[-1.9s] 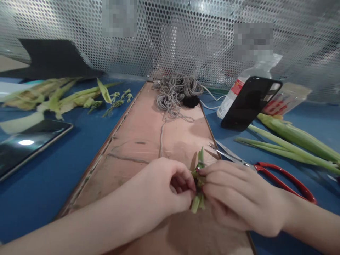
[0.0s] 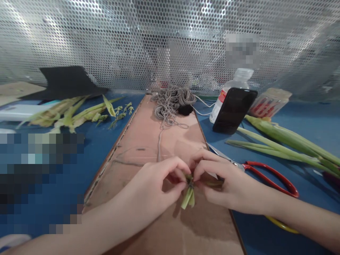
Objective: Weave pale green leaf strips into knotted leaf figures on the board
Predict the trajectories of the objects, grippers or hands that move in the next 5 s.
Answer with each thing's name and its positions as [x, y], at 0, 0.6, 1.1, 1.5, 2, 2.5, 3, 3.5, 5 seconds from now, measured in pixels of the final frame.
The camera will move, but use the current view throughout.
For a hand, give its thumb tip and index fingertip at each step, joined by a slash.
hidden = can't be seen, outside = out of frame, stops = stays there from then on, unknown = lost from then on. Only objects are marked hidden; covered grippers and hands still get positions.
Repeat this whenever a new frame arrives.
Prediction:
left hand: [182, 182]/[191, 178] [178, 185]/[185, 184] [179, 192]/[182, 193] [186, 196]/[185, 199] [182, 191]/[183, 201] [180, 193]/[180, 200] [180, 192]/[180, 198] [185, 189]/[183, 199] [182, 193]/[183, 206]
right hand: [201, 187]/[197, 188] [208, 196]/[201, 200] [204, 203]/[198, 197] [198, 195]/[197, 196] [200, 198]/[202, 203] [206, 198]/[205, 208] [200, 197]/[199, 200] [199, 191]/[195, 198] [204, 191]/[184, 186]

